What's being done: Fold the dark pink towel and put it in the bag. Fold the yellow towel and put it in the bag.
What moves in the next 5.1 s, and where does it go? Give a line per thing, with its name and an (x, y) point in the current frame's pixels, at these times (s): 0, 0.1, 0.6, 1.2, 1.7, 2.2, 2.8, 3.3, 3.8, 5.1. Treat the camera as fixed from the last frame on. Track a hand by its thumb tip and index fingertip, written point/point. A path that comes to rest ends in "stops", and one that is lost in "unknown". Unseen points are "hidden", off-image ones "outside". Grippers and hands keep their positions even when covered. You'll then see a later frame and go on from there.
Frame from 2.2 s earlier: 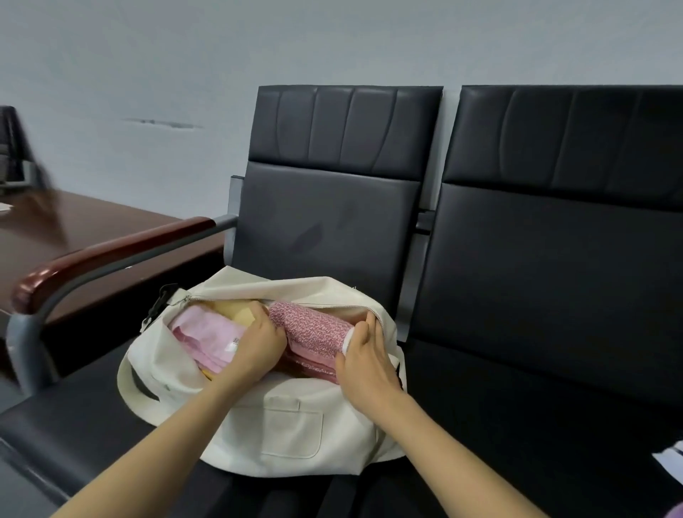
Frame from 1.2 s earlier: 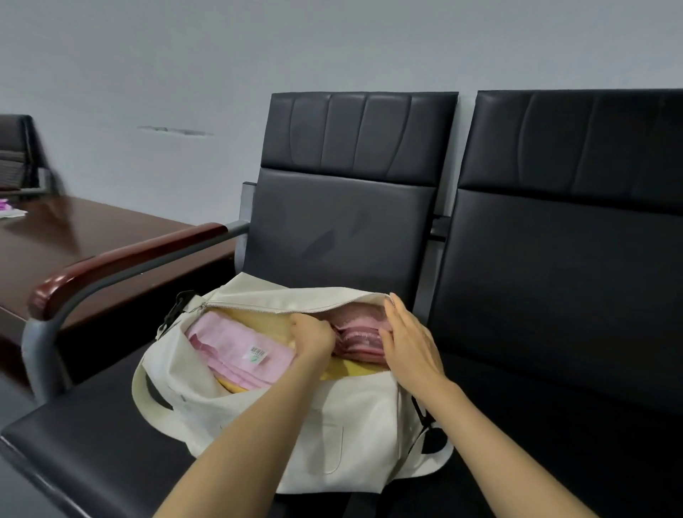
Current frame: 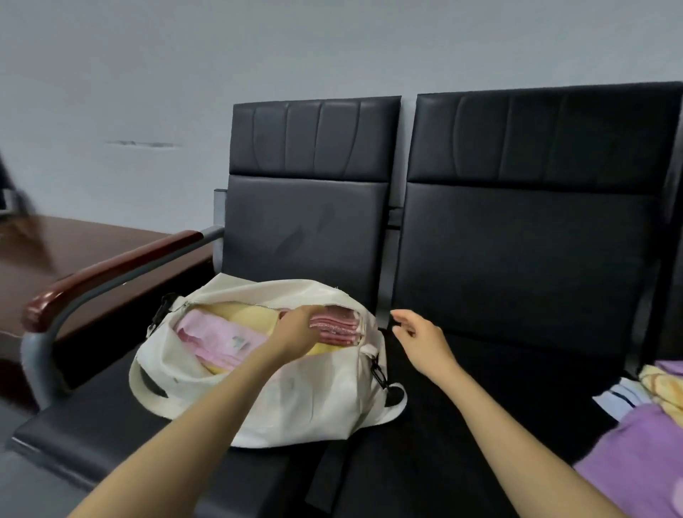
dark pink towel: (335, 326) (319, 324) stops
yellow striped towel: (664, 389) (664, 389) (664, 389) (664, 389) outside (585, 490) (565, 482) (559, 487) (529, 499) outside
left hand: (311, 330)/(327, 313) (358, 339)/(370, 318) (682, 488)/outside outside outside (449, 400)/(457, 409) (473, 464)/(436, 424) (455, 463)/(429, 466) (442, 433)/(415, 403) (454, 362)/(469, 370)
right hand: (395, 326)/(389, 311) (432, 337)/(424, 319) outside outside outside (566, 456)/(554, 449) (659, 435)/(664, 425) outside (590, 444)/(576, 426) outside

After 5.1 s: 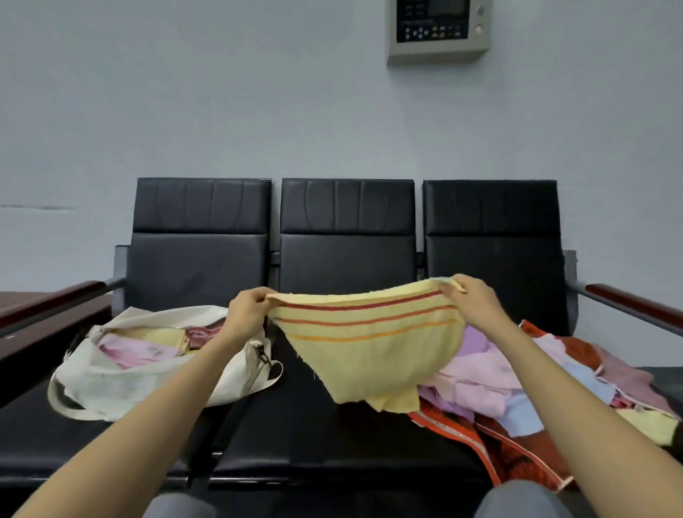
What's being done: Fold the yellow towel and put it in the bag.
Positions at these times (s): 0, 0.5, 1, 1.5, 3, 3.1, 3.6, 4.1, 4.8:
yellow striped towel: (368, 342) (359, 320) (352, 276) (344, 359) (358, 409) (357, 409) (356, 409) (355, 409) (356, 303)
left hand: (276, 298)/(283, 301) (267, 231)/(269, 242) (265, 207)/(272, 220) (259, 320)/(260, 338) (283, 387)/(284, 388) (273, 387)/(273, 389) (283, 392)/(277, 398) (276, 397)/(284, 396) (260, 262)/(271, 241)
right hand: (439, 281)/(442, 297) (430, 239)/(427, 242) (413, 213)/(407, 210) (425, 312)/(433, 333) (414, 384)/(414, 379) (413, 383)/(413, 375) (399, 379)/(402, 377) (408, 387)/(400, 379) (431, 261)/(429, 230)

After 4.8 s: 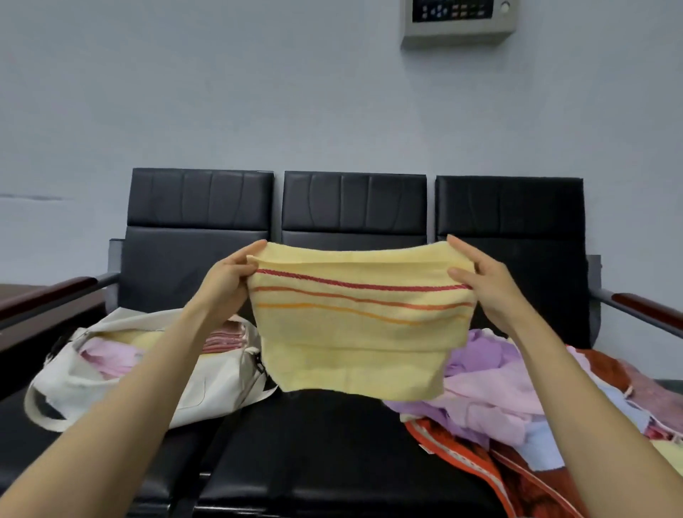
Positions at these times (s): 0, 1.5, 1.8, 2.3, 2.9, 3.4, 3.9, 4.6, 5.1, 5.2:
yellow striped towel: (361, 318) (342, 353) (335, 343) (345, 336) (345, 329) (348, 294) (351, 384) (355, 421) (354, 428) (355, 428)
left hand: (254, 267)/(267, 244) (256, 261)/(254, 245) (249, 245)/(250, 246) (252, 252)/(252, 244) (254, 230)/(244, 237) (255, 252)/(253, 254) (254, 255)/(250, 255) (278, 397)/(272, 398) (276, 446)/(265, 449) (284, 430)/(272, 443)
right hand: (450, 271)/(448, 236) (436, 266)/(429, 248) (436, 270)/(428, 263) (446, 233)/(440, 236) (461, 238)/(461, 244) (452, 246)/(445, 253) (464, 257)/(457, 264) (425, 394)/(425, 396) (451, 455)/(443, 453) (445, 457)/(441, 458)

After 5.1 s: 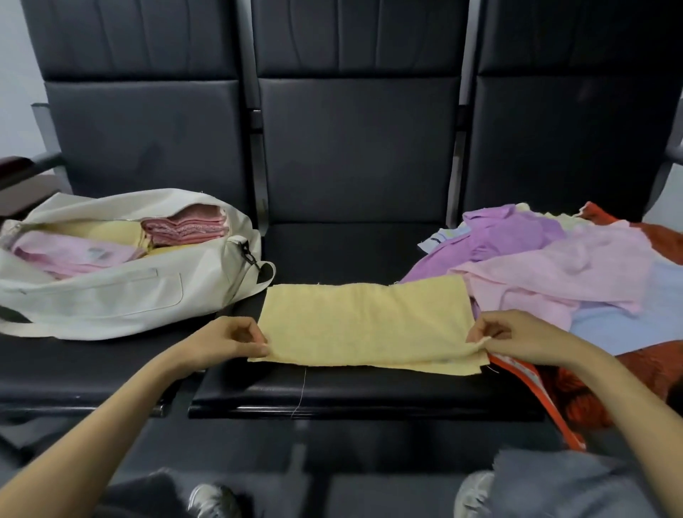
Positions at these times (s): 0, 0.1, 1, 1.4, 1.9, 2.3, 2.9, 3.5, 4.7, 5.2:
yellow striped towel: (366, 326) (367, 325) (338, 318) (346, 331) (370, 335) (371, 333) (371, 330) (359, 298) (343, 273) (275, 254)
left hand: (272, 351)/(262, 350) (280, 333)/(268, 343) (264, 275)/(277, 265) (338, 298)/(338, 258) (393, 324)/(399, 293) (354, 305)/(364, 295) (345, 320)/(320, 323) (332, 284)/(327, 284) (315, 277)/(301, 258) (247, 255)/(251, 248)
right hand: (482, 349)/(472, 348) (475, 352)/(471, 355) (324, 342)/(320, 308) (356, 294)/(345, 299) (405, 291)/(395, 311) (399, 315)/(394, 311) (385, 321)/(414, 309) (378, 284)/(385, 274) (373, 275)/(378, 252) (313, 264)/(307, 252)

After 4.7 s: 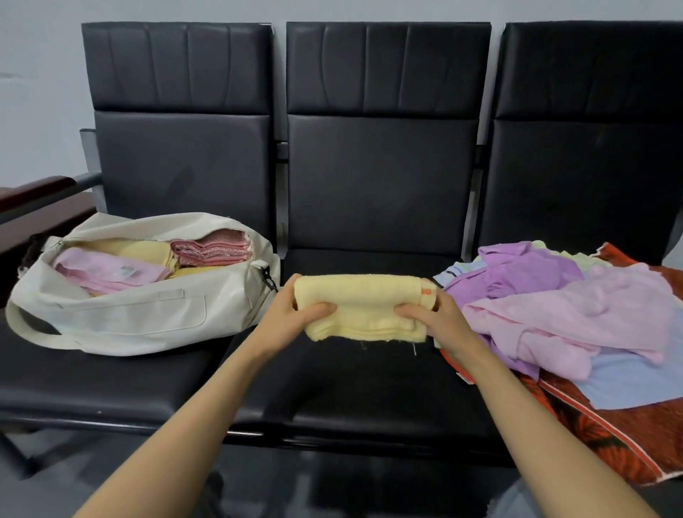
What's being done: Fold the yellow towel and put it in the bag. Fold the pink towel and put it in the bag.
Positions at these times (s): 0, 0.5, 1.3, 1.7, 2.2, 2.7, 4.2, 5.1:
yellow striped towel: (365, 307) (314, 295) (210, 272) (210, 272) (205, 272) (224, 271) (200, 259) (200, 259)
light pink towel: (576, 317) (576, 317) (576, 317) hidden hidden hidden (616, 306) (365, 342)
left hand: (336, 308)/(323, 289) (271, 282)/(274, 275) (167, 265)/(159, 267) (167, 254)/(158, 259) (179, 251)/(182, 233) (189, 266)/(195, 251) (534, 324)/(515, 324) (289, 296)/(295, 299)
right hand: (392, 309)/(397, 286) (333, 294)/(327, 281) (229, 268)/(232, 259) (240, 256)/(244, 248) (220, 253)/(217, 255) (211, 264)/(212, 261) (552, 328)/(562, 304) (356, 323)/(349, 310)

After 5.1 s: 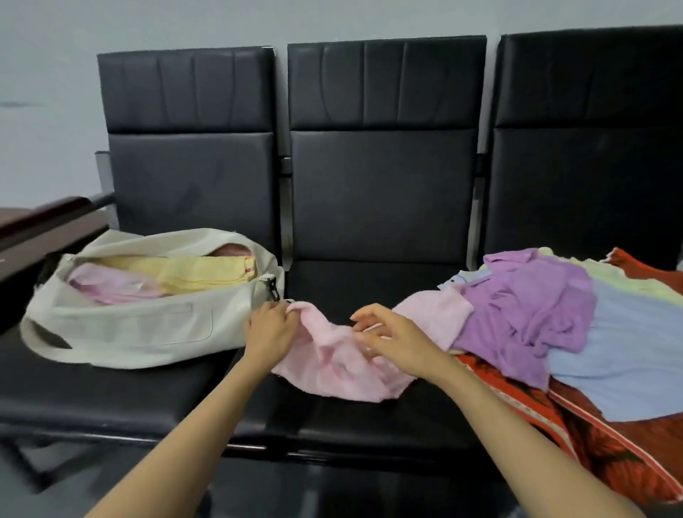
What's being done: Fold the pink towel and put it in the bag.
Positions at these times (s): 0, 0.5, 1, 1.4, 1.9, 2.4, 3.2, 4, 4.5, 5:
light pink towel: (363, 352) (374, 353) (381, 355) (389, 365) (345, 309) (347, 310) (357, 315) (353, 308) (351, 327) (356, 316)
left hand: (291, 307)/(297, 310) (386, 394)/(383, 363) (349, 289)/(353, 297) (341, 343)/(327, 346) (335, 336)/(330, 325) (330, 346)/(320, 337) (323, 360)/(322, 360) (288, 300)/(294, 302) (330, 369)/(317, 363) (311, 322)/(294, 334)
right hand: (355, 333)/(349, 321) (436, 336)/(431, 330) (419, 355)/(426, 333) (436, 347)/(436, 348) (382, 344)/(380, 332) (371, 348)/(374, 343) (425, 324)/(431, 325) (439, 315)/(433, 300) (411, 363)/(427, 355) (435, 306)/(436, 328)

